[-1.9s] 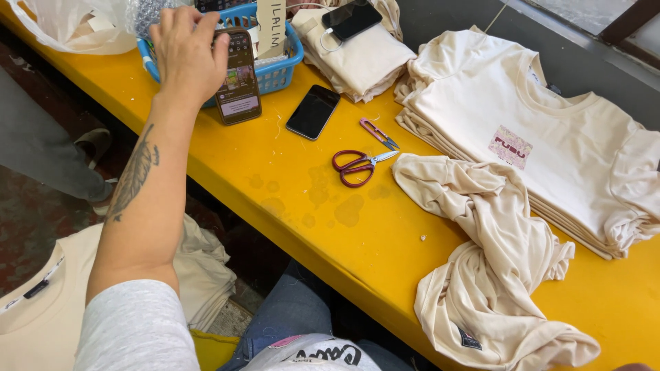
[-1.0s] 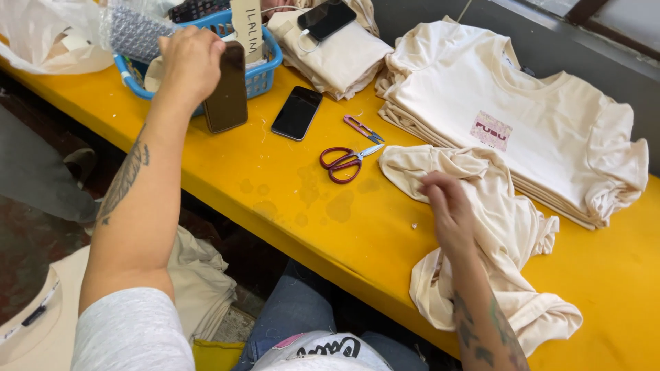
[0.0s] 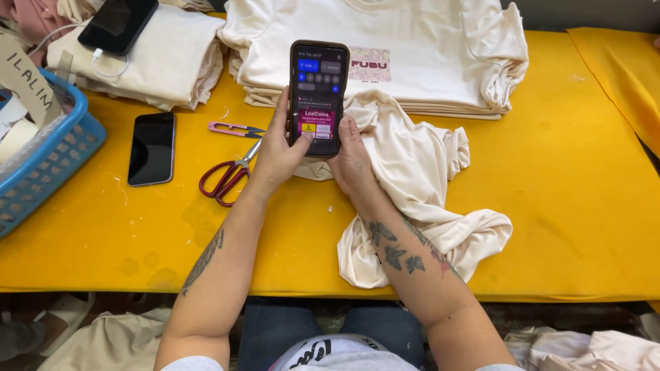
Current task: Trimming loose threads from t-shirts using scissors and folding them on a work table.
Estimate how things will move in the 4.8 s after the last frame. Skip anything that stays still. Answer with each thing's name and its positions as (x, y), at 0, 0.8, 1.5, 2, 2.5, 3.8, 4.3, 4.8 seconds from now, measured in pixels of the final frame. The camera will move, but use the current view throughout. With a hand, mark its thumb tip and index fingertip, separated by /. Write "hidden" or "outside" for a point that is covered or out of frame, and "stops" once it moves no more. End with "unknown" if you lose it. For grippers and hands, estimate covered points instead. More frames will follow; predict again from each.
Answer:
smartphone in dark case: (317, 99) (321, 102) (318, 104) (315, 107) (316, 109) (320, 139) (311, 161) (309, 152)
left hand: (310, 134)/(287, 86) (324, 147)/(280, 84) (310, 137)/(282, 80) (321, 143)/(275, 78) (319, 128)/(281, 71) (285, 116)/(289, 94) (280, 124)/(283, 113) (274, 120)/(275, 108)
right hand: (346, 120)/(338, 115) (347, 120)/(337, 113) (347, 122)/(338, 117) (346, 126)/(338, 114) (348, 127)/(340, 115) (345, 124)/(326, 119) (333, 137)/(319, 131) (329, 141)/(313, 137)

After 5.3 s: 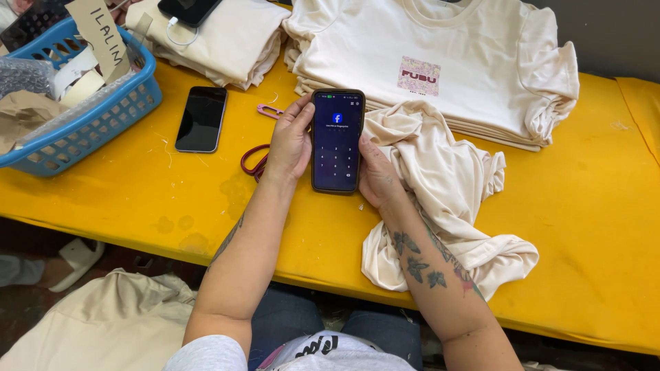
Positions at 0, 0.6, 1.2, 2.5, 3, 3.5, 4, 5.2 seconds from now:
smartphone in dark case: (337, 141) (356, 127) (341, 137) (374, 116) (373, 117) (373, 117) (373, 118) (368, 119)
left hand: (311, 104)/(314, 92) (344, 133)/(333, 87) (327, 107)/(313, 84) (363, 152)/(349, 91) (353, 141)/(348, 97) (370, 147)/(347, 92) (363, 150)/(347, 93) (377, 151)/(343, 94)
right hand: (362, 133)/(348, 126) (379, 126)/(371, 115) (366, 131)/(356, 120) (400, 120)/(391, 112) (397, 119)/(388, 111) stops

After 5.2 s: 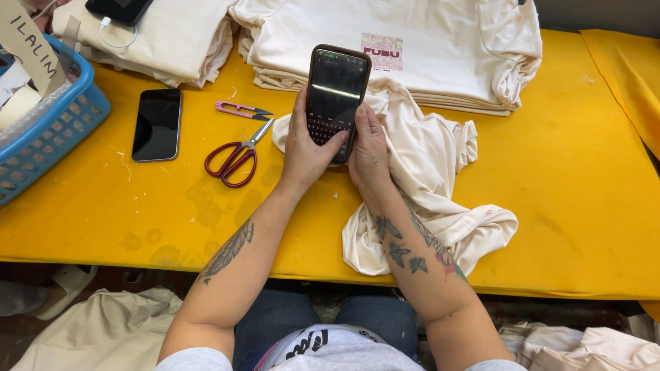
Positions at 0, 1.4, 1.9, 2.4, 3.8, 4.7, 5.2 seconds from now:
smartphone in dark case: (335, 104) (341, 103) (342, 102) (342, 102) (340, 105) (338, 107) (535, 121)
left hand: (348, 137)/(305, 81) (327, 134)/(310, 80) (339, 146)/(310, 78) (347, 151)/(307, 80) (334, 137)/(308, 81) (307, 121)/(311, 91) (323, 126)/(331, 111)
right hand: (362, 103)/(353, 93) (365, 102)/(357, 93) (367, 101)/(359, 93) (367, 102)/(359, 93) (366, 104)/(356, 96) (364, 105)/(355, 99) (559, 119)/(544, 111)

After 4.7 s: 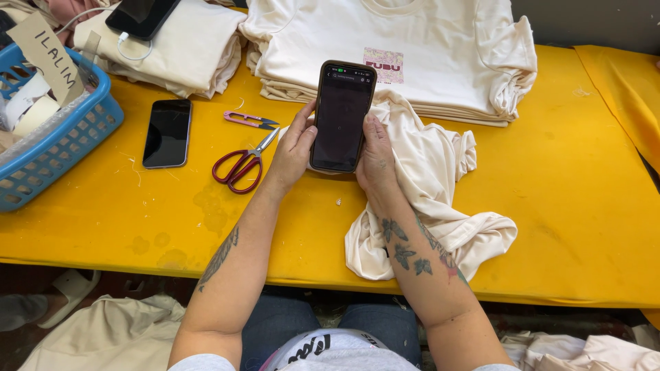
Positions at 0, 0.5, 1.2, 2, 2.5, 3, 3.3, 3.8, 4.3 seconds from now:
smartphone in dark case: (341, 116) (531, 130) (543, 168) (537, 163) stops
cream t-shirt: (424, 185) (424, 185) (424, 185) (431, 187) (359, 175) (385, 61) (343, 150) (350, 146) (353, 130)
left hand: (312, 129)/(316, 101) (328, 134)/(335, 120) (257, 150)/(256, 137) (346, 205)/(352, 186) (174, 98)/(179, 91) (240, 101)/(244, 74) (210, 158)/(218, 146) (237, 177)/(233, 150) (176, 129)/(166, 123)
right hand: (366, 115)/(358, 108) (554, 128)/(540, 122) (562, 183)/(554, 187) (581, 249)/(590, 233) (551, 207)/(549, 200) (606, 92)/(603, 89) (517, 197)/(524, 187) (473, 216)/(497, 209) (529, 172)/(528, 165)

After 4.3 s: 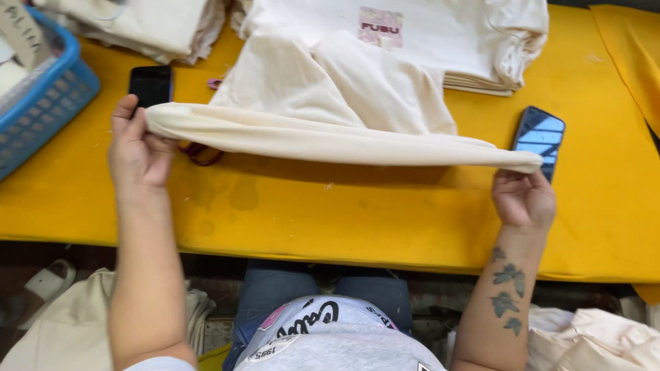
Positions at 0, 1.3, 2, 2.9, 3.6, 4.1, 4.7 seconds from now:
cream t-shirt: (340, 113) hidden (327, 128) (335, 120) (345, 158) (339, 137) (339, 137)
red-handled scissors: (203, 154) (203, 154) (203, 154) (203, 154) (203, 154) (216, 129) (171, 144)
right hand: (530, 160)/(528, 151) (513, 194)/(548, 178) (496, 190)/(515, 181) (553, 161)/(544, 149) (554, 207)/(553, 193) (454, 182)/(449, 169) (404, 170)/(396, 159)

